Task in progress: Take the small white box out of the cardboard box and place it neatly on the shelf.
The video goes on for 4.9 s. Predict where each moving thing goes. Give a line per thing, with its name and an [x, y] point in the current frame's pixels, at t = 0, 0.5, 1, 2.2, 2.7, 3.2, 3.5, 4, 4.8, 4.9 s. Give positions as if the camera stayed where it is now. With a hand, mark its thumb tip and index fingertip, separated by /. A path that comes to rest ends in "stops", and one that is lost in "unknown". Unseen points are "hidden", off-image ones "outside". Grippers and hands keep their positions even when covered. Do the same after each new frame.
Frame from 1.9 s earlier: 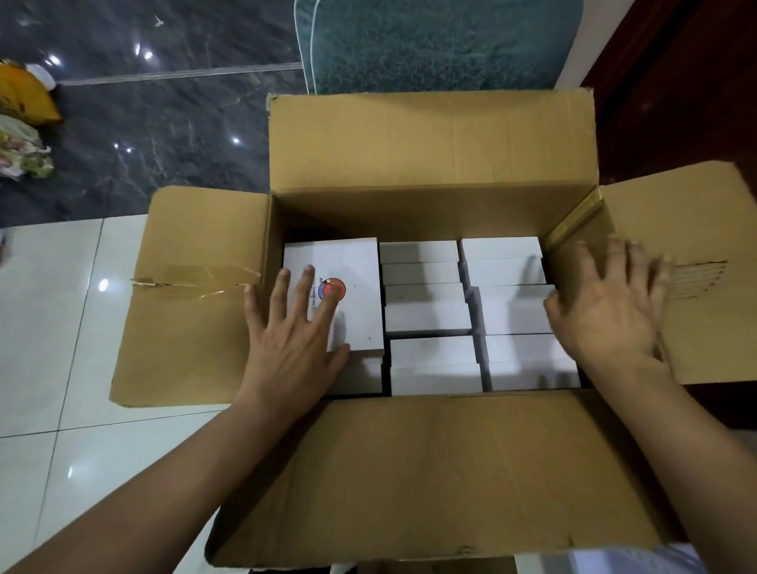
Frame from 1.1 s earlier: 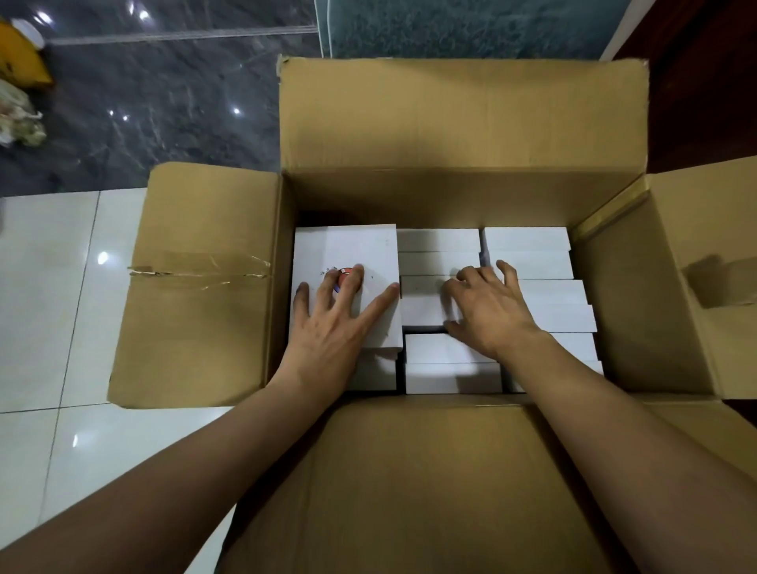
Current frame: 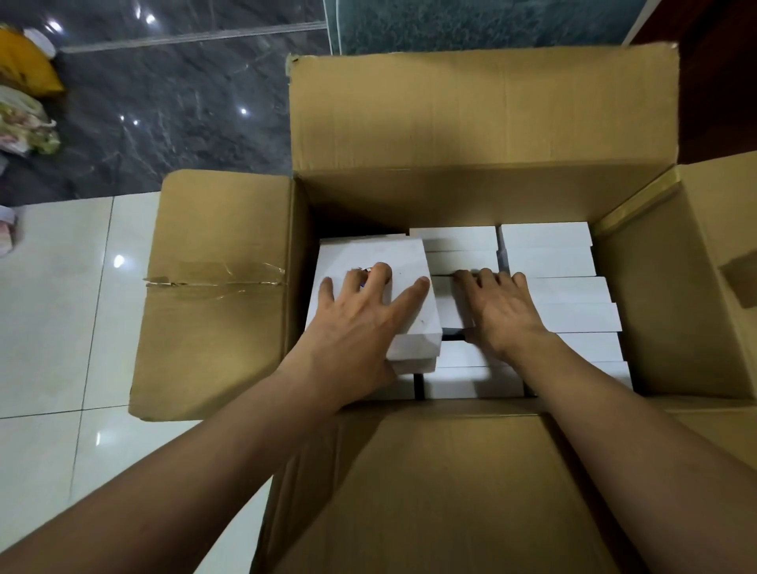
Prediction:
small white box: [374, 302] [367, 265] [368, 272] [359, 333] [360, 340] [362, 250] [365, 220] hidden hidden hidden
small white box: [466, 303] [470, 305] [504, 308] [591, 344] [590, 336] [740, 250] outside hidden hidden hidden
left hand: [400, 356]/[428, 268] [403, 297]/[439, 224] [376, 316]/[383, 221] [374, 403]/[369, 295] [380, 407]/[370, 302] [384, 335]/[375, 163] [394, 355]/[401, 61] unknown
right hand: [463, 331]/[461, 273] [467, 331]/[469, 267] [504, 350]/[504, 261] [645, 317]/[587, 241] [601, 387]/[613, 273] outside outside unknown

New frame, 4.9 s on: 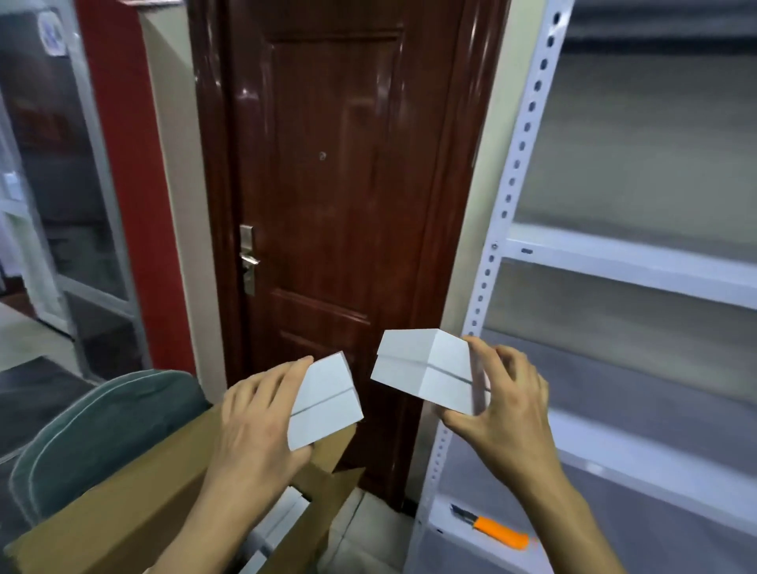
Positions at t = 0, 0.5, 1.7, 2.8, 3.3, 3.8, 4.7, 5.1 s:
small white box: [307, 404] [465, 379] [676, 262] [676, 226] [667, 238] [671, 237] [610, 226] [580, 215]
small white box: [433, 370] [675, 373] outside outside [700, 166] [697, 167] [631, 169] [596, 165]
left hand: [308, 454]/[308, 362] [466, 434]/[481, 327] [647, 325]/[738, 233] [713, 249]/[680, 168] [650, 193]/[638, 171] [625, 191]/[629, 177] [575, 191]/[572, 183] [547, 184]/[541, 183]
right hand: [440, 409]/[467, 340] [677, 429]/[755, 338] outside [734, 206]/outside [722, 177]/outside [751, 190]/[735, 188] [664, 211]/[668, 214] [629, 204]/[627, 214]

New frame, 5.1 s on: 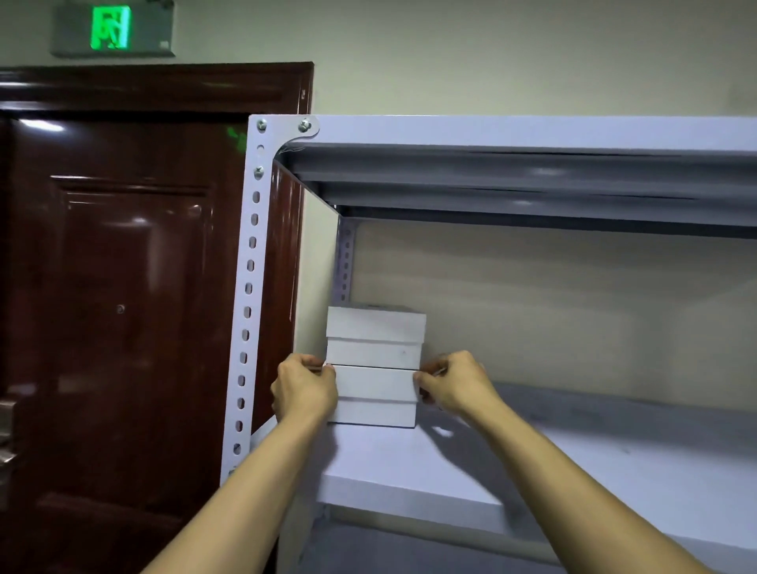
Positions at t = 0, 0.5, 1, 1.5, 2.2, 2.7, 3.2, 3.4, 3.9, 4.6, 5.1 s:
small white box: [371, 395] [365, 375] [359, 371] [361, 370] [357, 375] [357, 375] [357, 375] [357, 375] hidden hidden hidden
small white box: [375, 337] [366, 327] [361, 324] [363, 325] [359, 330] [359, 330] [359, 330] [359, 330] hidden hidden hidden
left hand: [324, 363]/[320, 360] [327, 353]/[324, 351] [327, 354]/[321, 353] [349, 361]/[334, 344] [371, 431]/[383, 402] outside/[370, 544] outside outside unknown
right hand: [419, 380]/[420, 393] [406, 359]/[412, 359] [404, 354]/[412, 347] [401, 364]/[404, 363] [421, 423]/[417, 405] [405, 539]/[393, 500] outside outside outside outside outside

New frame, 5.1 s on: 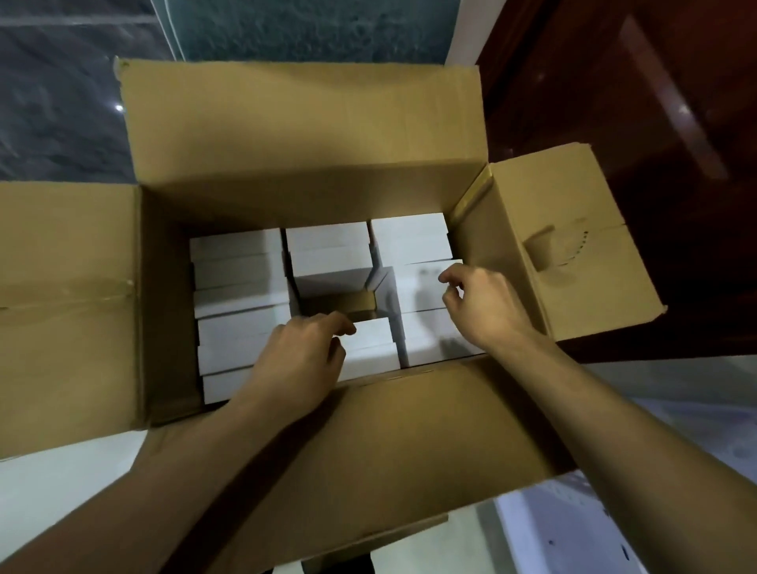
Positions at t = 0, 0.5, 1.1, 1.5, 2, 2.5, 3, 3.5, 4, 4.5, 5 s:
small white box: [358, 350] [356, 343] [351, 331] [348, 336] [345, 336] [330, 304] [428, 294] hidden hidden hidden hidden
small white box: [427, 286] [427, 286] [417, 295] [419, 292] [439, 284] [523, 279] hidden hidden hidden hidden hidden
left hand: [341, 338]/[357, 318] [361, 367]/[367, 325] [348, 350]/[356, 307] [342, 362]/[347, 306] [347, 369]/[354, 302] [329, 366]/[340, 243] [370, 435]/[430, 170] unknown
right hand: [452, 287]/[441, 278] [445, 293]/[424, 265] [391, 315]/[401, 267] [392, 322]/[398, 266] [415, 315]/[428, 248] [505, 327]/[548, 220] outside unknown

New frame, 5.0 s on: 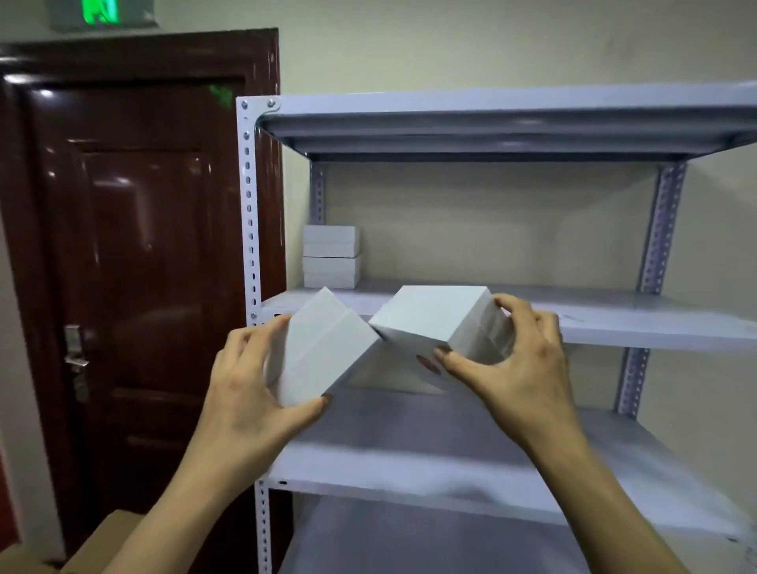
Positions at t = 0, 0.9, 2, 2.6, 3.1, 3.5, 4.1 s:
small white box: [319, 348] [363, 263] [384, 277] [370, 280] [377, 286] [373, 289] [372, 292]
small white box: [440, 330] [456, 276] [446, 279] [447, 276] [437, 237] [387, 240] [373, 247]
left hand: [325, 405]/[296, 316] [387, 295]/[338, 254] [337, 281]/[407, 252] [367, 309]/[358, 250] [376, 318]/[364, 270] [365, 296]/[345, 262] [342, 267]/[341, 262]
right hand: [438, 355]/[487, 298] [441, 265]/[500, 256] [506, 284]/[441, 253] [477, 303]/[461, 248] [437, 270]/[449, 214] [388, 273]/[399, 216] [391, 256]/[399, 218]

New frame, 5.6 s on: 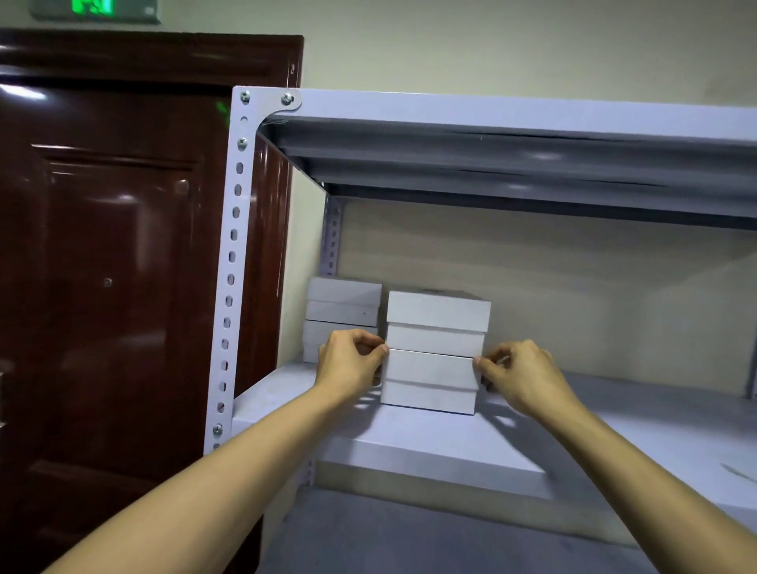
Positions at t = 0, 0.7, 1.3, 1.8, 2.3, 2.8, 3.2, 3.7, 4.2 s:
small white box: [431, 381] [418, 359] [417, 355] [410, 353] stops
small white box: [438, 324] [419, 314] [417, 309] stops
left hand: [384, 346]/[383, 347] [381, 335]/[372, 343] [380, 353]/[388, 341] [388, 366]/[390, 346] [397, 364]/[402, 344] [401, 386]/[407, 366] [387, 459]/[398, 432] outside/[339, 550] outside
right hand: [479, 360]/[485, 380] [459, 345]/[463, 355] [461, 342]/[460, 350] [458, 348]/[456, 346] [453, 350]/[447, 335] [449, 380]/[443, 356] [430, 460]/[425, 432] outside/[383, 545] outside

